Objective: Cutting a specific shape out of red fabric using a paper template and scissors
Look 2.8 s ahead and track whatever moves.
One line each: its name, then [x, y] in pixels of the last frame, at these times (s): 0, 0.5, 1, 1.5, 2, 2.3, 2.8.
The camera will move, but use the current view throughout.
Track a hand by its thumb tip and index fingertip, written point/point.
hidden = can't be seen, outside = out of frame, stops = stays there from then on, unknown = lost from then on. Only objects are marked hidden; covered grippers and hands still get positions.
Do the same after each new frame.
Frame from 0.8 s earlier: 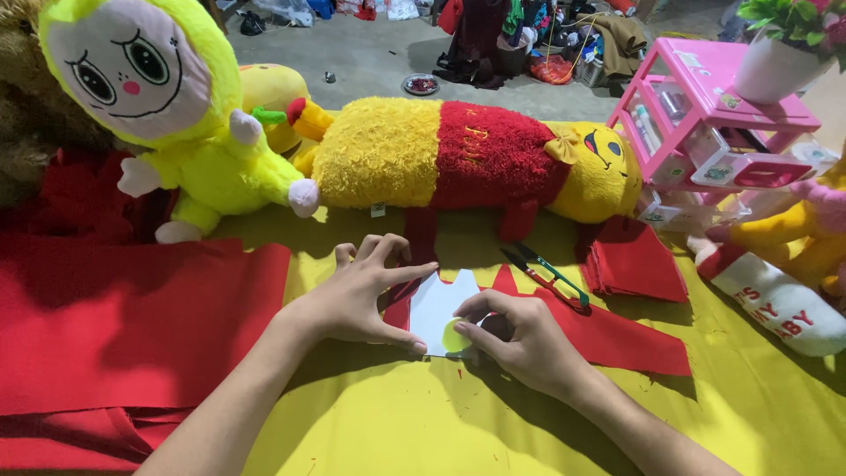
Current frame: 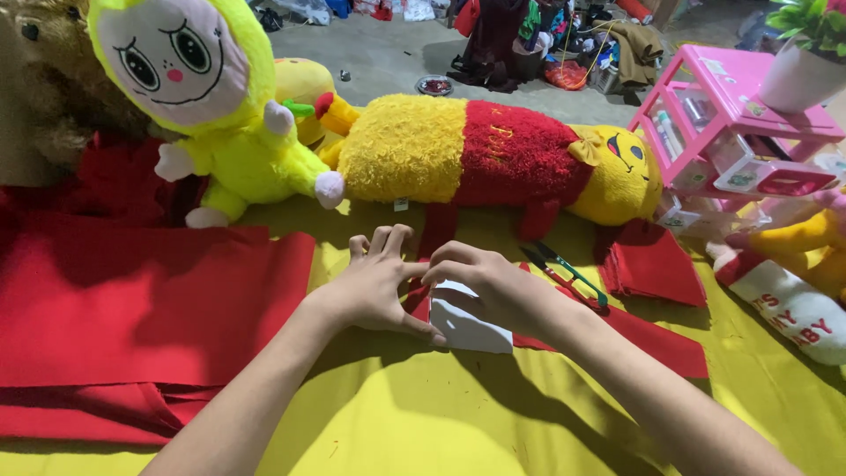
left hand: [440, 346]/[418, 295] [439, 345]/[415, 292] [440, 347]/[412, 295] [439, 349]/[418, 292] [438, 347]/[416, 294] [435, 345]/[415, 290] [445, 354]/[451, 265]
right hand: [433, 293]/[435, 287] [433, 299]/[434, 293] [431, 295]/[431, 290] [435, 289]/[432, 283] [432, 292]/[429, 292] [431, 308]/[427, 305] [519, 289]/[516, 289]

